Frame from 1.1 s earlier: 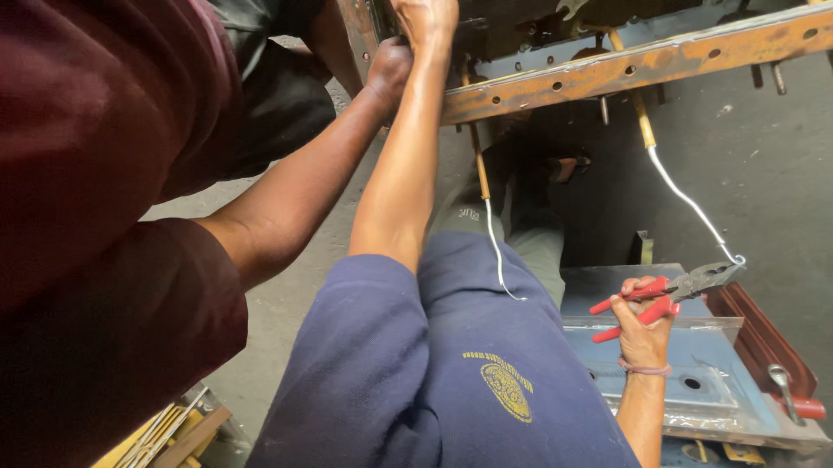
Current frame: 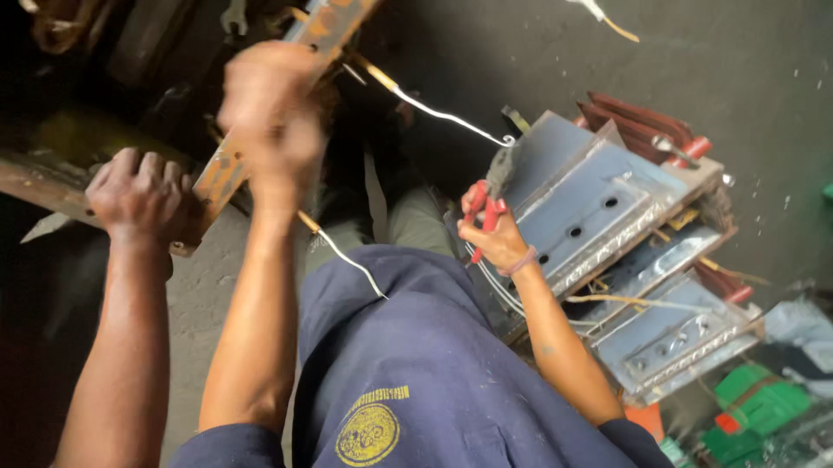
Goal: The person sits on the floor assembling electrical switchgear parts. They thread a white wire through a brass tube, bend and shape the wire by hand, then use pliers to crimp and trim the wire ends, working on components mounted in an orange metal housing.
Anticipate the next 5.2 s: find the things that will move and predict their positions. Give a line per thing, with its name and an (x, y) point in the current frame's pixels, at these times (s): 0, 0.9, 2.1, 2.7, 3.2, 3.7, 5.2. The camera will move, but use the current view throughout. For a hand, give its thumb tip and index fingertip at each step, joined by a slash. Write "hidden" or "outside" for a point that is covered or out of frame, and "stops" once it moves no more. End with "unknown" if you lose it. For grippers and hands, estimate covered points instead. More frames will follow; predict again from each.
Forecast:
red-handled pliers: (491, 195) (488, 204) (500, 139) (497, 224) (568, 125) (491, 242) (516, 215)
white wire with looped end: (436, 113) (407, 104) (404, 100) (416, 117) (412, 117) (407, 128) (405, 117)
left hand: (303, 96)/(307, 78) (495, 160)/(504, 148) (503, 121)/(512, 111) (497, 170)/(490, 168) (489, 168)/(491, 163) (478, 178)/(482, 173) (493, 149)/(497, 140)
right hand: (460, 228)/(469, 210) (459, 228)/(466, 219) (485, 141)/(504, 136) (483, 230)/(485, 223) (533, 162)/(535, 159) (481, 255)/(479, 241) (500, 226)/(500, 220)

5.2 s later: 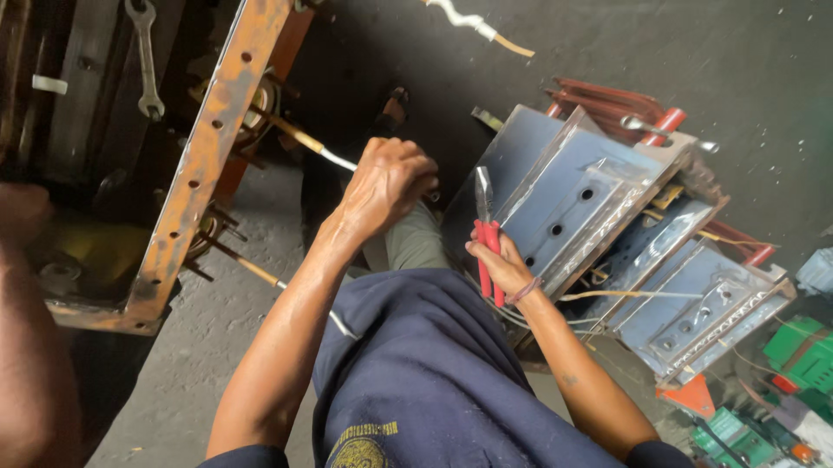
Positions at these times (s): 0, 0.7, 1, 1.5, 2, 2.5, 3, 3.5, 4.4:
red-handled pliers: (487, 227) (524, 159) (480, 149) (506, 159) (479, 89) (488, 25) (492, 50) (484, 66) (484, 57)
kinked white wire with bare tip: (457, 18) (457, 18) (457, 18) (457, 18) (412, 12) outside (409, 4) (417, 8) outside
left hand: (434, 177)/(436, 168) (467, 71)/(469, 34) (500, 126)/(466, 90) (460, 70)/(466, 40) (466, 57)/(472, 44) (477, 15)/(475, 1) (485, 35)/(480, 37) (484, 45)/(476, 36) (492, 8)/(469, 14)
right hand: (472, 242)/(472, 234) (512, 182)/(508, 172) (482, 181)/(481, 162) (486, 171)/(485, 163) (464, 95)/(466, 91) (473, 31)/(494, 31) (519, 26)/(506, 73) (515, 65)/(491, 111) (515, 35)/(507, 85)

